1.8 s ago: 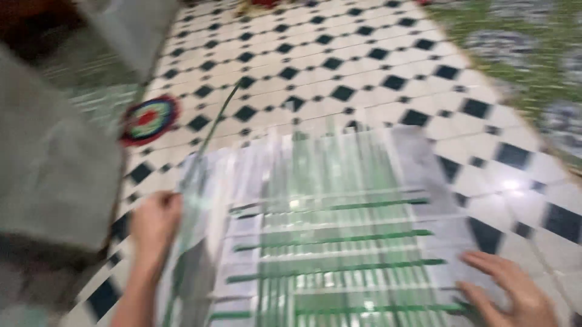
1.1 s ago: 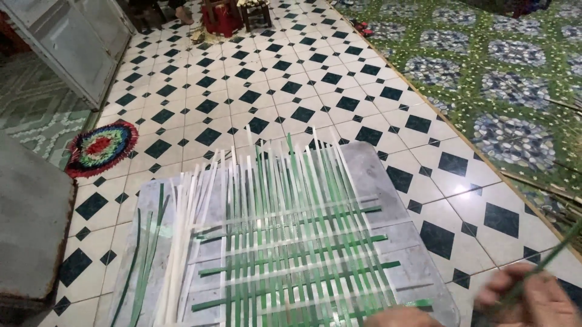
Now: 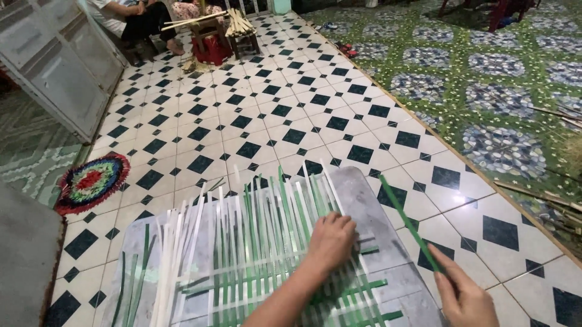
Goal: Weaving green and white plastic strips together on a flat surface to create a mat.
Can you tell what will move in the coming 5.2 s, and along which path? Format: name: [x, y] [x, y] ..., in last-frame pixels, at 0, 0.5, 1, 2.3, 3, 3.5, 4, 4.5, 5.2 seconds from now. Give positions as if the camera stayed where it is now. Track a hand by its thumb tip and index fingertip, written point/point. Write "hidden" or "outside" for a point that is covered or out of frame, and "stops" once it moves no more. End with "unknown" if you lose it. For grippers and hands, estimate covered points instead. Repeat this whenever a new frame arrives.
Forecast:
long green plastic strip: [435, 266] [412, 263] [407, 264] [412, 245] [421, 228] [419, 236] [419, 245] [421, 243] [427, 227]
left hand: [352, 237]/[352, 230] [337, 208]/[332, 208] [332, 203]/[339, 198] [318, 211]/[334, 195] [326, 203]/[328, 201] [325, 204]/[325, 206] [326, 202]/[326, 204] [328, 203]/[329, 202] [316, 197]/[312, 191]
right hand: [439, 276]/[433, 246] [426, 282]/[414, 258] [410, 272]/[397, 249] [343, 213]/[339, 212] [338, 220]/[351, 226] [343, 213]/[351, 220] [350, 212]/[354, 216] [350, 212]/[354, 218] [345, 219]/[353, 225]

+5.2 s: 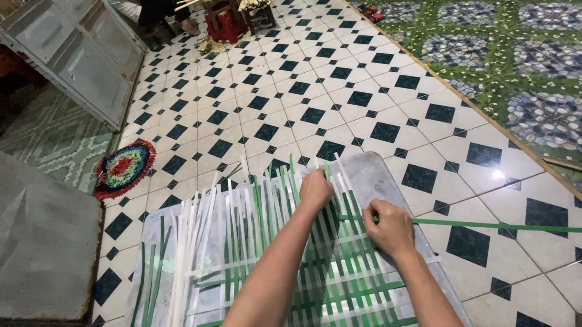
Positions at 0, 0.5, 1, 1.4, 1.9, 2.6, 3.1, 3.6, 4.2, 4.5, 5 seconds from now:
long green plastic strip: [459, 223] [465, 223] [464, 229] [456, 235] [459, 223] [461, 219] [462, 219] [455, 221] [452, 219] [450, 215] [445, 220]
left hand: [331, 187]/[327, 179] [335, 171]/[332, 169] [343, 184]/[337, 188] [332, 205]/[335, 199] [322, 200]/[332, 190] [333, 197]/[328, 184] [328, 197]/[317, 175] [323, 214]/[329, 207] [326, 217]/[333, 206] [329, 219]/[331, 205] [324, 195]/[315, 186]

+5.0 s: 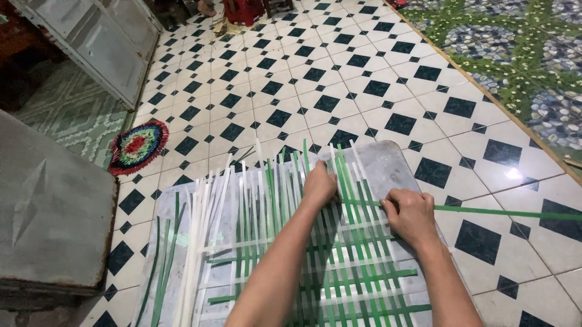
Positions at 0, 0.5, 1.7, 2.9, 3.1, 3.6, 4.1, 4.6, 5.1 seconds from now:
long green plastic strip: [462, 210] [462, 211] [453, 209] [447, 207] [446, 202] [436, 207] [439, 208] [434, 209] [430, 204]
left hand: [339, 179]/[330, 170] [333, 177]/[330, 177] [321, 176]/[318, 166] [317, 196]/[329, 182] [317, 198]/[328, 183] [311, 191]/[313, 189] [318, 186]/[314, 185] [312, 187]/[310, 188] [308, 197]/[319, 184]
right hand: [384, 201]/[387, 207] [382, 201]/[386, 206] [382, 203]/[382, 201] [377, 204]/[376, 193] [383, 203]/[388, 197] [382, 203]/[383, 204] [383, 203]/[384, 204] [382, 203]/[384, 205] [378, 202]/[376, 202]

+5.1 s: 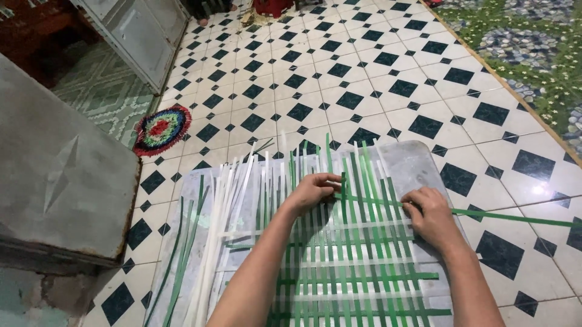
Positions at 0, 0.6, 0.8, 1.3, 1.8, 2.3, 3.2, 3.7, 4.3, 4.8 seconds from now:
long green plastic strip: [460, 212] [463, 208] [464, 209] [462, 210] [459, 212] [457, 207] [445, 210] [446, 211] [446, 212] [442, 211]
left hand: [332, 193]/[344, 181] [332, 178]/[330, 175] [330, 177]/[327, 178] [324, 177]/[327, 187] [321, 185]/[326, 183] [325, 193]/[330, 192] [323, 191]/[319, 183] [318, 189]/[311, 182] [324, 184]/[323, 176] [321, 181]/[323, 175]
right hand: [404, 204]/[402, 204] [410, 204]/[411, 207] [410, 204]/[411, 207] [412, 206]/[412, 209] [411, 205]/[412, 208] [405, 205]/[403, 201] [404, 207]/[403, 208] stops

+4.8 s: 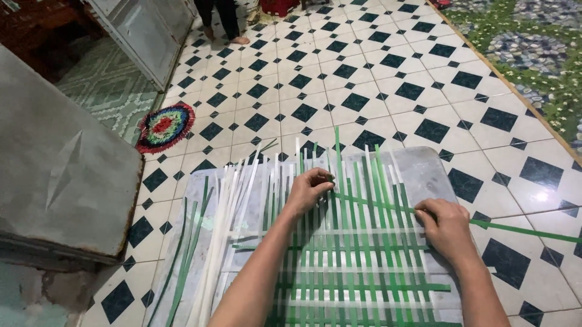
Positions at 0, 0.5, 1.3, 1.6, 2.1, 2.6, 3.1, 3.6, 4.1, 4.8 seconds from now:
long green plastic strip: [457, 219] [452, 213] [459, 218] [458, 222] [460, 221] [457, 207] [440, 213] [417, 195] [420, 196] [440, 197]
left hand: [331, 185]/[333, 179] [326, 187]/[336, 176] [321, 188]/[321, 186] [326, 186]/[323, 191] [332, 190]/[332, 190] [324, 196]/[329, 192] [322, 197]/[316, 182] [311, 201]/[310, 193] [309, 190]/[312, 186] [321, 189]/[321, 171]
right hand: [418, 213]/[416, 213] [417, 211]/[416, 205] [422, 215]/[413, 209] [419, 214]/[415, 213] [417, 212]/[413, 211] [414, 212]/[419, 198] [325, 209]/[322, 204] [318, 207]/[318, 198] [329, 204]/[328, 192] [324, 210]/[323, 197]

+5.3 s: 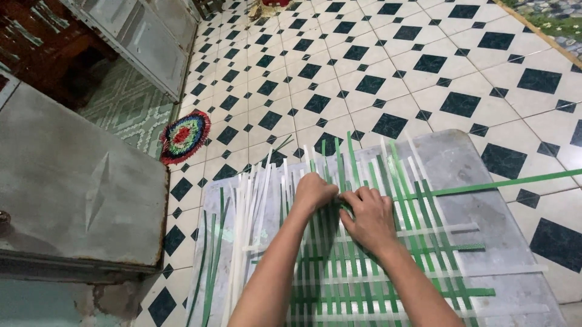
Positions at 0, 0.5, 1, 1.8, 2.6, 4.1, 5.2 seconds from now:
left hand: [333, 190]/[328, 195] [324, 194]/[328, 194] [329, 205]/[331, 194] [317, 216]/[316, 206] [327, 215]/[324, 201] [328, 215]/[323, 203] [321, 214]/[317, 207]
right hand: [341, 211]/[341, 199] [341, 209]/[340, 200] [368, 192]/[359, 183] [467, 192]/[472, 191] [458, 198]/[472, 191] stops

